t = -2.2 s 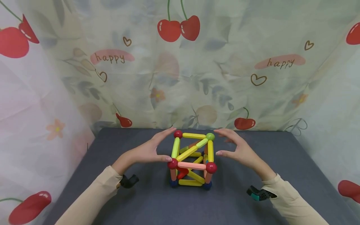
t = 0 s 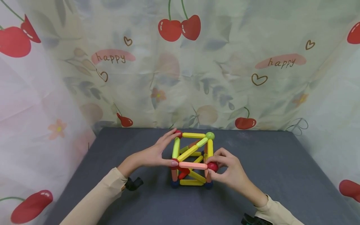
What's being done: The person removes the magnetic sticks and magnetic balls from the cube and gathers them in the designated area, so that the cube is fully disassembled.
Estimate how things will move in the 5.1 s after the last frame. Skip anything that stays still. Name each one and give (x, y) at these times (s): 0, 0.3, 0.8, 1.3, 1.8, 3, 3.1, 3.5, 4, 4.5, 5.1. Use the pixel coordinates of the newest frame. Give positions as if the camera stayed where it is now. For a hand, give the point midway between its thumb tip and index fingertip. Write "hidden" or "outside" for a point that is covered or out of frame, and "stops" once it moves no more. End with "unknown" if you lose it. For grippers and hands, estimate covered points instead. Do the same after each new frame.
red magnetic ball: (213, 167) (215, 166) (215, 167) (214, 168) (214, 168) (214, 169) (214, 168) (215, 167) (215, 167) (218, 165) (223, 151)
short blue magnetic stick: hidden hidden hidden hidden hidden hidden hidden hidden (208, 166) (211, 166) (219, 162)
right hand: (205, 166) (208, 165) (208, 165) (207, 165) (207, 168) (208, 169) (208, 169) (208, 167) (208, 167) (210, 164) (216, 152)

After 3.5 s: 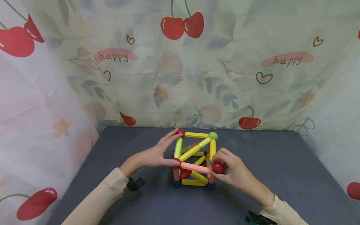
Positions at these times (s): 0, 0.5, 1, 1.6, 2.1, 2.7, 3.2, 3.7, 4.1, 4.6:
red magnetic ball: (218, 167) (218, 168) (220, 165) (225, 152) (230, 143) (234, 142) (235, 141) (235, 141) (237, 141) (225, 133)
short blue magnetic stick: hidden (211, 166) (214, 167) (222, 162) (232, 155) (237, 152) (239, 150) stops
right hand: (210, 167) (210, 167) (213, 165) (219, 152) (227, 141) (231, 139) (233, 138) (234, 137) (236, 138) (236, 140)

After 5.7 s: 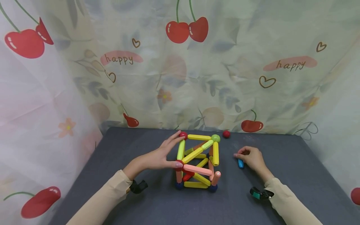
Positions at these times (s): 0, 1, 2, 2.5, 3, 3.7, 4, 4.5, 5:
short blue magnetic stick: (240, 162) (240, 172) (240, 173) stops
right hand: (234, 153) (234, 163) (234, 166) (234, 168) (232, 159) (217, 149) (201, 158) (185, 168) (185, 168)

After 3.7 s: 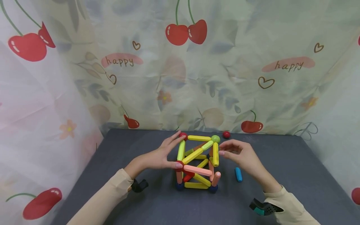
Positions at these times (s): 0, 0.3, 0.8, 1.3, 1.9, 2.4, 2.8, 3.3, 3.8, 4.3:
long pink magnetic stick: (197, 171) (197, 171) (197, 171) (197, 171) (200, 167) (219, 157) (236, 169) (246, 199) (246, 209) (246, 210)
right hand: (217, 149) (201, 159) (185, 168) (185, 168) (189, 166) (209, 151) (227, 157) (238, 183) (240, 193) (238, 194)

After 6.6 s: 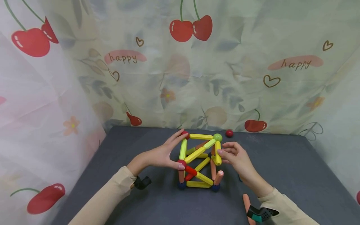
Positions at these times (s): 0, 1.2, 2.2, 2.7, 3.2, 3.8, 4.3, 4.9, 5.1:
long pink magnetic stick: (219, 178) (218, 177) (220, 176) (227, 175) (239, 176) (249, 184) (255, 196) (256, 205) (256, 206)
right hand: (219, 146) (213, 173) (215, 172) (222, 168) (233, 167) (245, 172) (249, 184) (250, 193) (250, 194)

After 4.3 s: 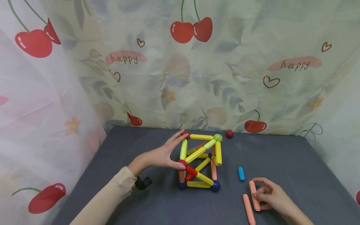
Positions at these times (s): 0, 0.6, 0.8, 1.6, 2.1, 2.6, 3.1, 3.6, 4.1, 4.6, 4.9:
long pink magnetic stick: (255, 196) (256, 205) (256, 206) stops
right hand: (249, 184) (250, 193) (250, 194) (249, 197) (249, 198) (249, 198) (249, 199) (249, 186) (229, 144) (219, 140) (218, 140)

